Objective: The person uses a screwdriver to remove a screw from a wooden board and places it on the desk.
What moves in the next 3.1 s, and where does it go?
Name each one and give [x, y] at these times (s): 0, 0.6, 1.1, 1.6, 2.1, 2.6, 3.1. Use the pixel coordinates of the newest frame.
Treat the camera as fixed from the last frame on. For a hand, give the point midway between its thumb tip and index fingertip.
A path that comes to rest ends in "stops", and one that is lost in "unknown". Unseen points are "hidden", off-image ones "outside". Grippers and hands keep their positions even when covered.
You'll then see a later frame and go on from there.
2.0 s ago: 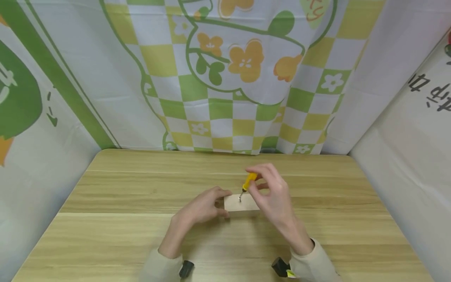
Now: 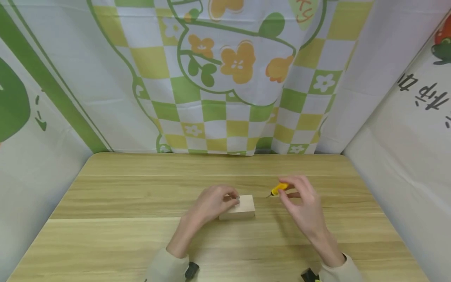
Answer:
yellow screwdriver: [277, 190] [278, 194] [275, 195] [277, 198] [276, 203] [274, 208] [272, 210]
small metal screw: [237, 201] [226, 199] [216, 199] [208, 203] [206, 207] [204, 211] [203, 213]
left hand: [233, 200] [226, 195] [211, 195] [204, 197] [201, 202] [201, 207] [200, 207]
right hand: [272, 186] [273, 192] [272, 196] [274, 200] [271, 207] [267, 218] [266, 223]

